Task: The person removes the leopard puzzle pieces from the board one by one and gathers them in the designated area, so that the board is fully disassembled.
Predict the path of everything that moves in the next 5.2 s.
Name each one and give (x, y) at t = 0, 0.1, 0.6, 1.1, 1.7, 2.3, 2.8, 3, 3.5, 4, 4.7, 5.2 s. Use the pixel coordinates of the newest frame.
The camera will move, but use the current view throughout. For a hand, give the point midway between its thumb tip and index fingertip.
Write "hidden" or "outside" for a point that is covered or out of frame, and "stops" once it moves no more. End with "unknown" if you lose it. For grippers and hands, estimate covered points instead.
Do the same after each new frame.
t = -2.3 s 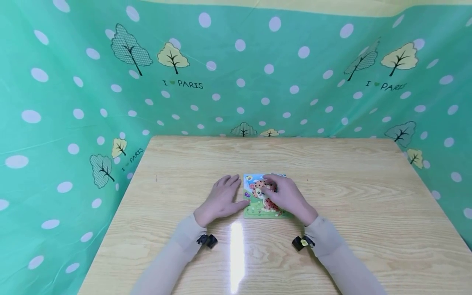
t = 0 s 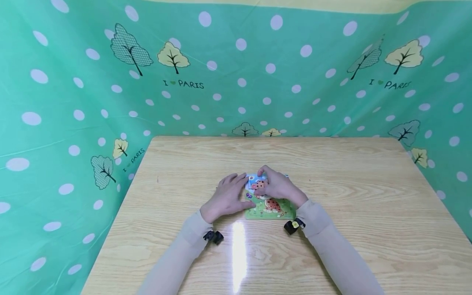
puzzle piece with sun and leopard ear: (255, 183) (255, 182) (255, 181) (256, 180) (265, 179) (275, 178) (287, 176) (292, 174) (302, 171) (315, 168) stops
right hand: (254, 186) (254, 186) (256, 178) (259, 177) (269, 173) (280, 172) (291, 169) (296, 167) (306, 163) (320, 161) stops

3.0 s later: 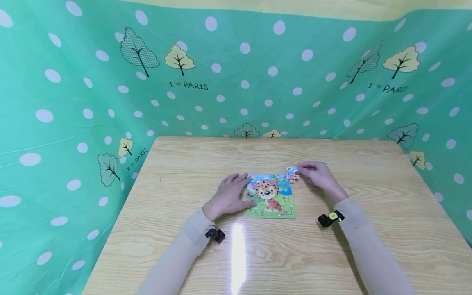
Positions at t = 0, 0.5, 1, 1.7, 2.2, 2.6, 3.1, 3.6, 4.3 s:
puzzle piece with sun and leopard ear: (293, 174) (303, 171) (315, 169) stops
right hand: (297, 168) (307, 164) (320, 162) (320, 161) (320, 162) (321, 159) (311, 162) (299, 168) (282, 175)

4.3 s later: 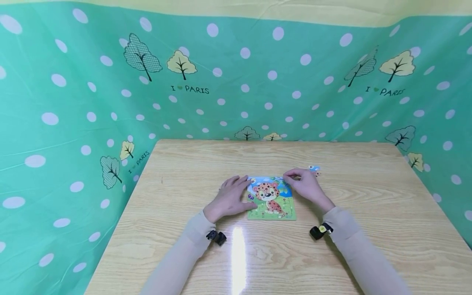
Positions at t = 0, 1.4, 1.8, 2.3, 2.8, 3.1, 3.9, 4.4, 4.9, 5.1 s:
right hand: (282, 177) (264, 188) (260, 184) (260, 185) (262, 188) (260, 185) (258, 184) (263, 187) stops

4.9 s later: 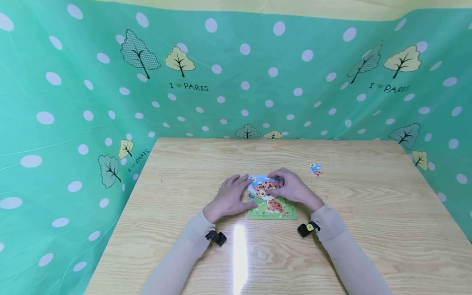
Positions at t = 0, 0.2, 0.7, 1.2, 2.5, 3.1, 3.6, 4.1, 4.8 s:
puzzle piece with spotted leopard forehead: (270, 184) (270, 184) (270, 183) (272, 182) (286, 175) (297, 172) (308, 169) (318, 167) (333, 168)
right hand: (265, 186) (265, 185) (265, 185) (269, 183) (292, 172) (305, 167) (314, 166) (325, 165) (340, 164)

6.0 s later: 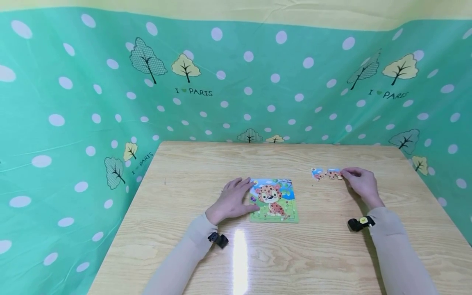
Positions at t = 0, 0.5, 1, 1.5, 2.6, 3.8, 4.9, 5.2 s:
right hand: (343, 171) (344, 171) (342, 169) (334, 169) (309, 176) (283, 183) (276, 186) (276, 186)

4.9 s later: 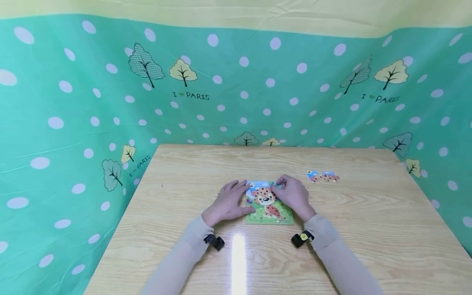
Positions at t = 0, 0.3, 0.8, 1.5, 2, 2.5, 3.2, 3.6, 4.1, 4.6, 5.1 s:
blue puzzle piece with tree branch: (279, 187) (279, 186) (281, 186) (283, 189) (283, 189) (282, 187) (282, 185) (288, 179) (295, 181) (303, 180) (310, 179)
right hand: (272, 188) (272, 187) (272, 187) (275, 193) (276, 192) (277, 189) (284, 182) (289, 180) (297, 178) (305, 177) (315, 176)

